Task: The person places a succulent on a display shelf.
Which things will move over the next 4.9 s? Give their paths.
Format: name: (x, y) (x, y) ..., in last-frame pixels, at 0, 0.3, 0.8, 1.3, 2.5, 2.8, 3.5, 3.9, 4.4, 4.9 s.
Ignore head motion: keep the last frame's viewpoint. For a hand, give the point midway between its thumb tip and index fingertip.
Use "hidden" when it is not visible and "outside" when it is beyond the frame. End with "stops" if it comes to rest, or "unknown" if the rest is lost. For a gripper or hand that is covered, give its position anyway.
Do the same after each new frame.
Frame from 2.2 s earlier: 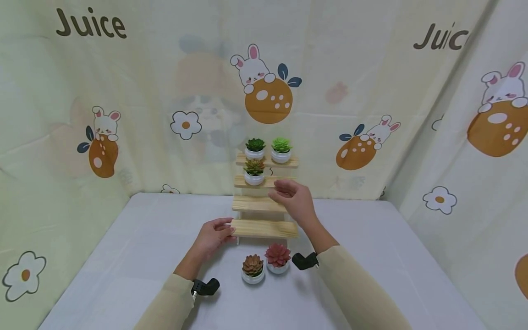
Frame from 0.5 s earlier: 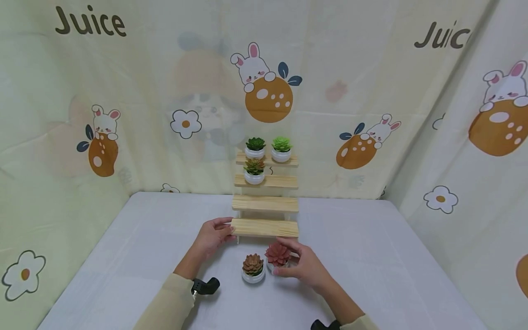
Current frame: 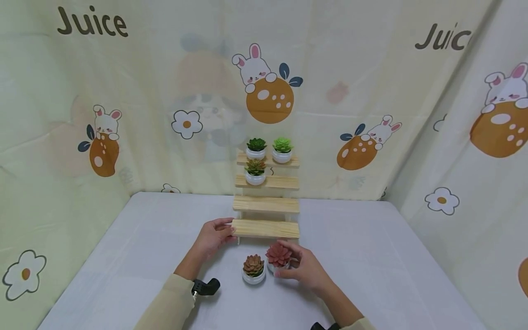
red succulent in white pot: (279, 258) (279, 258) (278, 259) (279, 259) (279, 259) (280, 259) (280, 254) (280, 247) (278, 238) (278, 226)
right hand: (285, 253) (285, 252) (285, 251) (284, 257) (284, 257) (285, 256) (285, 251) (286, 246) (285, 236) (284, 225)

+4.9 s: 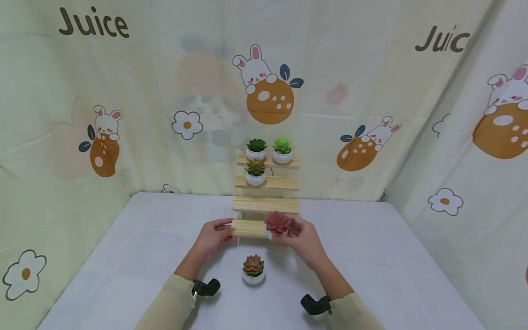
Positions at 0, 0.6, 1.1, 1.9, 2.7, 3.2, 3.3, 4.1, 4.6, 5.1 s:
red succulent in white pot: (278, 226) (278, 209) (282, 190) (283, 174) stops
right hand: (284, 226) (285, 208) (290, 191) (290, 175) (288, 174) (288, 175) (289, 175) (298, 188) (285, 211) (274, 237)

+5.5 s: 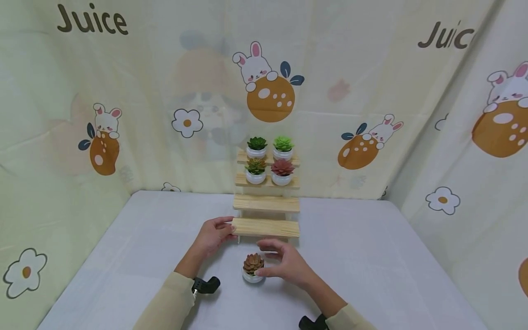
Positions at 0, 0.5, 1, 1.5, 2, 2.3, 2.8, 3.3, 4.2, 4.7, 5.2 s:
brown succulent in white pot: (254, 268) (255, 268) (254, 268) (254, 269) (254, 268) (254, 268) (254, 268) (254, 269) (252, 265) (253, 257) (252, 243)
right hand: (267, 254) (261, 263) (262, 265) (262, 265) (262, 264) (262, 265) (262, 265) (261, 265) (259, 263) (261, 254) (260, 240)

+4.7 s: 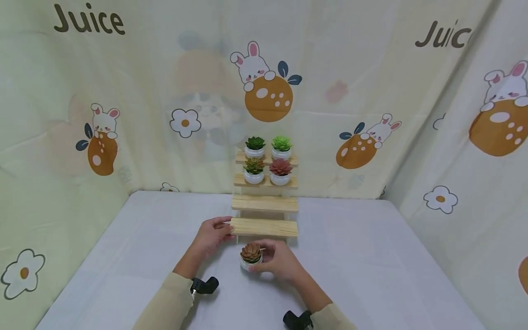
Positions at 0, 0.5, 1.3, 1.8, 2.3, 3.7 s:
brown succulent in white pot: (252, 257) (251, 243) (253, 216) (253, 203) (253, 198) (252, 197)
right hand: (259, 254) (258, 240) (261, 215) (262, 201) (261, 197) (261, 195)

